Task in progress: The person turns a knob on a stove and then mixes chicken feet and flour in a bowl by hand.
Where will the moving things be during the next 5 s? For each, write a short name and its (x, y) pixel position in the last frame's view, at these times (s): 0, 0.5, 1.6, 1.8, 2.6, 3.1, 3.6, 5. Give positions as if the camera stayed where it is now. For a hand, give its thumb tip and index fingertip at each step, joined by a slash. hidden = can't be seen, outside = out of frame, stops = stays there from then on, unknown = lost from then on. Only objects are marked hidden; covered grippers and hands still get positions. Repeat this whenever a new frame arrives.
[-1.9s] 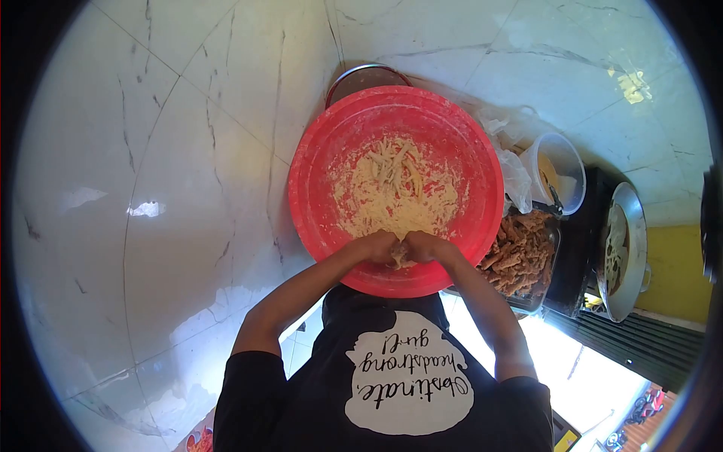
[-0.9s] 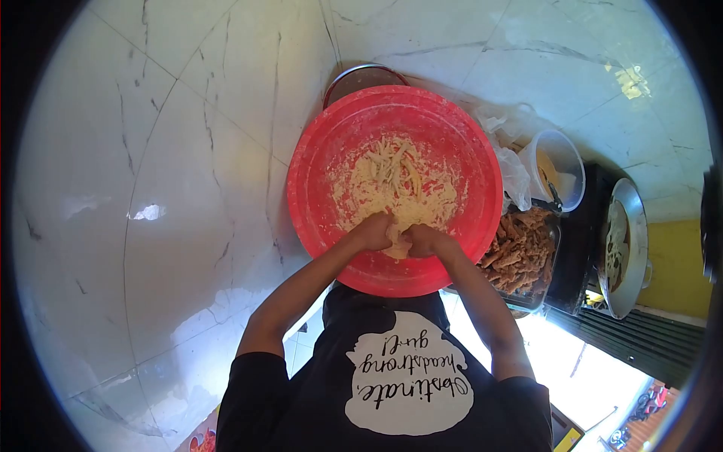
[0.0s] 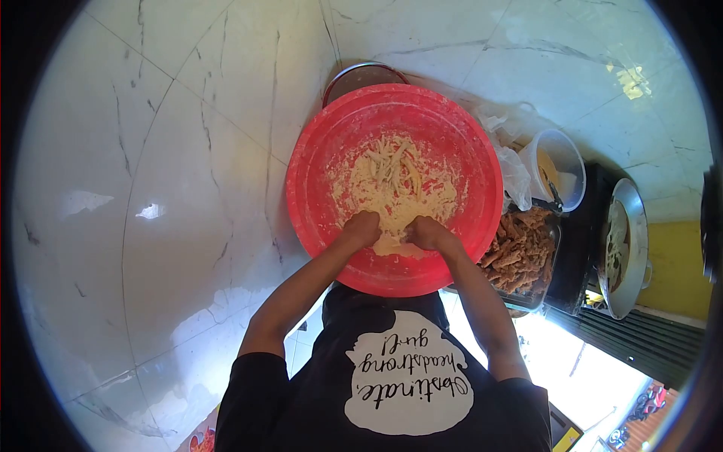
flour-coated chicken piece: (392, 240) (399, 250) (398, 230) (404, 240) (400, 250) (400, 241) (402, 253) (402, 251)
left hand: (380, 229)/(376, 227) (391, 250)/(393, 241) (374, 230)/(368, 222) (390, 256)/(391, 252) (394, 258)/(397, 252) (379, 254)/(383, 247) (388, 256)/(393, 250) (392, 260)/(398, 254)
right hand: (408, 243)/(409, 237) (409, 260)/(403, 247) (418, 229)/(411, 217) (417, 235)/(406, 226) (407, 260)/(411, 251) (414, 237)/(410, 229) (410, 262)/(407, 253) (411, 260)/(408, 252)

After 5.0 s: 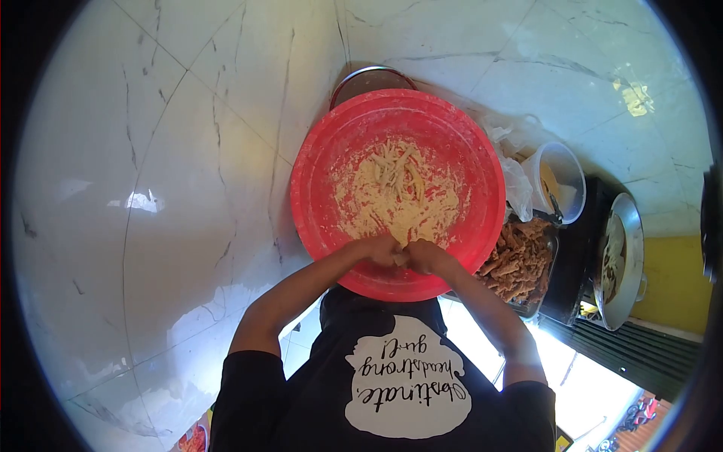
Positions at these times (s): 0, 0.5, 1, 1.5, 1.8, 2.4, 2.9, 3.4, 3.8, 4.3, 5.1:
flour-coated chicken piece: (402, 257) (400, 241) (403, 255) (403, 256) (400, 258) (401, 254) (400, 259) (399, 258) (397, 243) (396, 257) (399, 240)
left hand: (393, 265)/(399, 259) (379, 242)/(378, 237) (394, 263)/(398, 251) (397, 266)/(394, 260) (393, 267)/(393, 261) (394, 264)/(399, 258) (390, 274)/(399, 262) (389, 265)/(390, 258) (379, 236)/(373, 230) (384, 262)/(393, 251) (388, 251)/(386, 243)
right hand: (411, 265)/(409, 258) (419, 230)/(416, 222) (411, 260)/(407, 250) (409, 270)/(408, 254) (407, 264)/(410, 257) (414, 257)/(408, 249) (407, 268)/(408, 259) (409, 264)/(408, 255) (419, 244)/(418, 230) (403, 268)/(397, 254) (411, 250)/(410, 245)

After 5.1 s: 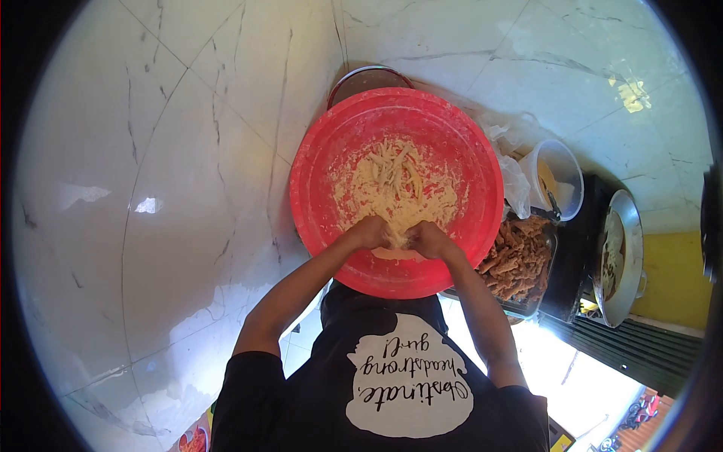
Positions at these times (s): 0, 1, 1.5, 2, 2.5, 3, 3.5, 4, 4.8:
flour-coated chicken piece: (398, 238) (401, 258) (399, 258) (402, 244) (402, 256) (401, 249) (403, 249) (398, 256) (399, 249)
left hand: (387, 249)/(384, 241) (392, 267)/(392, 258) (391, 266)/(392, 257) (380, 258)/(380, 251) (395, 271)/(395, 259) (394, 257)/(391, 251) (394, 258)/(400, 253) (388, 264)/(392, 257) (382, 257)/(382, 252)
right hand: (409, 248)/(408, 243) (407, 269)/(406, 255) (409, 267)/(406, 255) (419, 244)/(411, 235) (406, 268)/(400, 256) (412, 258)/(410, 250) (416, 248)/(413, 240) (406, 266)/(403, 255) (411, 251)/(408, 242)

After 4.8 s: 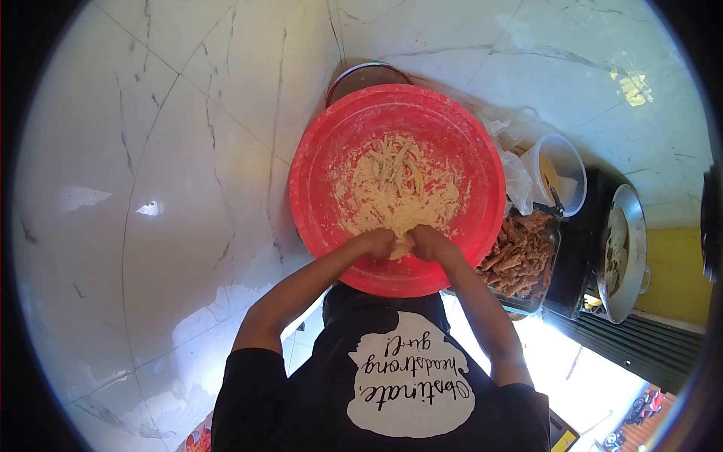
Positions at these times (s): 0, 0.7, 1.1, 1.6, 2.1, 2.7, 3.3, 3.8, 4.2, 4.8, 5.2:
left hand: (384, 255)/(384, 250) (390, 262)/(394, 253) (388, 253)/(383, 244) (388, 239)/(391, 231) (392, 267)/(396, 259) (386, 246)/(385, 239) (389, 245)/(395, 234) (390, 263)/(389, 257) (395, 246)/(389, 242) (375, 245)/(373, 235) (386, 253)/(394, 242)
right hand: (413, 248)/(409, 240) (401, 258)/(401, 250) (410, 251)/(411, 242) (414, 242)/(410, 237) (407, 266)/(410, 256) (412, 247)/(409, 237) (411, 256)/(404, 243) (406, 268)/(405, 254) (410, 251)/(410, 246) (420, 239)/(414, 226) (404, 264)/(401, 253)

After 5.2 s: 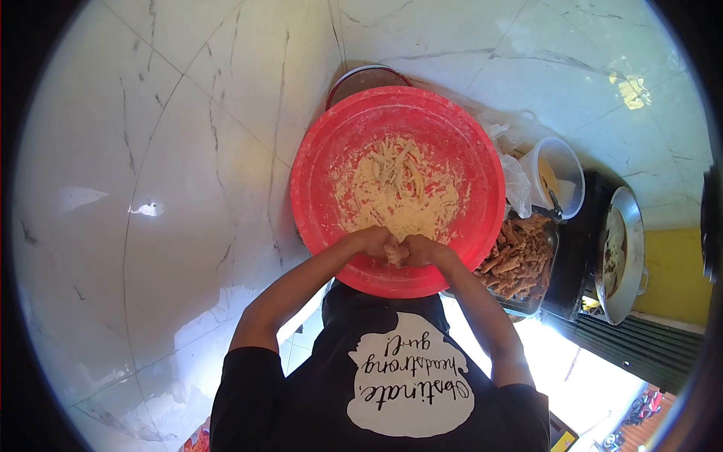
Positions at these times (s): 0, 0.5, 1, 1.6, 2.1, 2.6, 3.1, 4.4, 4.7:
flour-coated chicken piece: (395, 253) (398, 253) (404, 240) (399, 256) (396, 256) (396, 241) (397, 258) stops
left hand: (386, 254)/(394, 244) (391, 256)/(392, 250) (380, 248)/(381, 243) (387, 267)/(392, 254) (384, 260)/(385, 254) (379, 235)/(374, 226) (390, 266)/(393, 259) (387, 265)/(391, 258) (391, 264)/(391, 254)
right hand: (404, 265)/(401, 255) (400, 263)/(404, 257) (423, 225)/(421, 217) (403, 264)/(398, 254) (405, 263)/(401, 252) (417, 245)/(407, 233) (406, 266)/(404, 257) stops

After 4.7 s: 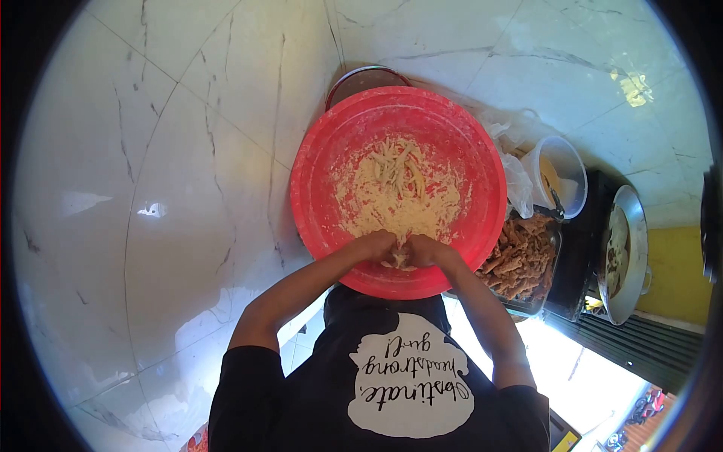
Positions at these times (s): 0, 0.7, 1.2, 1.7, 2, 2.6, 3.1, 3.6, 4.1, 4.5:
flour-coated chicken piece: (400, 257) (401, 240) (399, 249) (399, 256) (398, 246) (398, 244) (398, 258) (396, 254) (395, 240) (398, 250)
left hand: (392, 264)/(392, 254) (378, 237)/(375, 229) (389, 246)/(398, 236) (389, 262)/(394, 256) (388, 253)/(396, 247) (387, 245)/(393, 237) (388, 265)/(388, 256) (385, 263)/(385, 254) (386, 238)/(382, 230) (391, 254)/(397, 252)
right hand: (406, 266)/(406, 254) (425, 231)/(426, 229) (411, 249)/(408, 243) (404, 266)/(408, 254) (405, 257)/(407, 246) (414, 249)/(407, 236) (403, 269)/(401, 256) (403, 260)/(400, 254) (414, 242)/(410, 234) (408, 256)/(404, 248)

